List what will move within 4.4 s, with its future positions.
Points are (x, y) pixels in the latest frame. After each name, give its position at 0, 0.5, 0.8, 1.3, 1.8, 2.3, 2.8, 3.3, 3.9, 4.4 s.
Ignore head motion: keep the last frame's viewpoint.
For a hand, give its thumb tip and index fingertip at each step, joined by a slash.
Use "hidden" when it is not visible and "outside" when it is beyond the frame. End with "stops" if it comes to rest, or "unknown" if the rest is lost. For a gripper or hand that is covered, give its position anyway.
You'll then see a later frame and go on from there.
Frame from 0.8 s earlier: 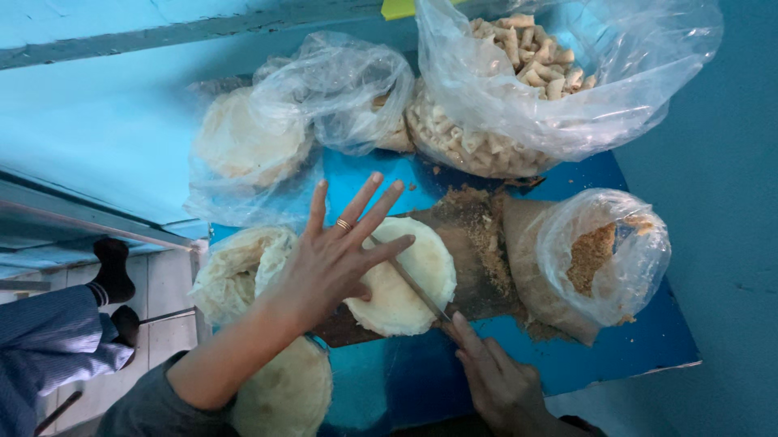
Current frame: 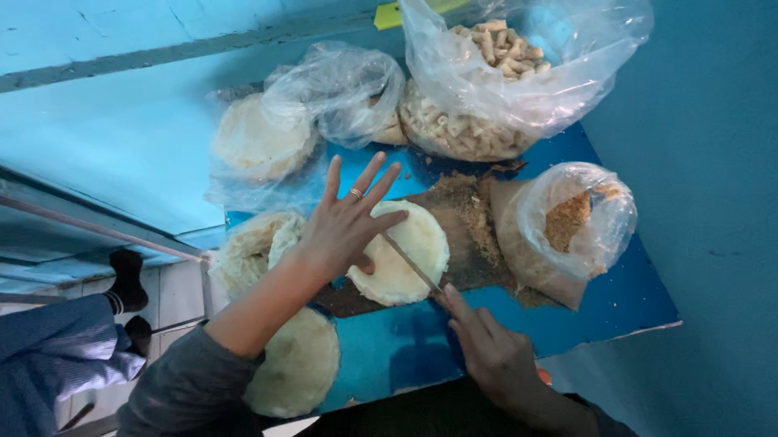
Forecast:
long kitchen knife: (427, 280) (428, 282) (428, 287) (426, 284) (426, 285) (433, 294) (439, 301) (441, 307) (440, 299) (452, 317)
right hand: (453, 328)/(450, 288) (449, 330)/(447, 289) (448, 335)/(441, 294) (443, 324)/(441, 288) (441, 324)/(439, 288) (450, 334)/(445, 298) (458, 344)/(453, 307) (460, 348)/(454, 312) (461, 337)/(457, 300) (480, 371)/(473, 332)

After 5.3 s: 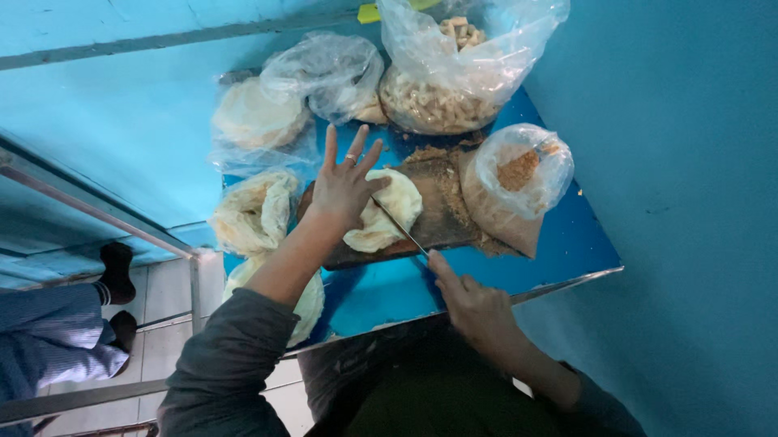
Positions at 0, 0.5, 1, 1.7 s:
long kitchen knife: (416, 244) (434, 261) (478, 279) (407, 221)
left hand: (358, 227)/(387, 184) (354, 227)/(386, 182) (352, 230)/(393, 168) (355, 229)/(364, 141)
right hand: (444, 291)/(438, 256) (464, 310)/(456, 272) (520, 318)/(508, 277) (425, 250)/(422, 217)

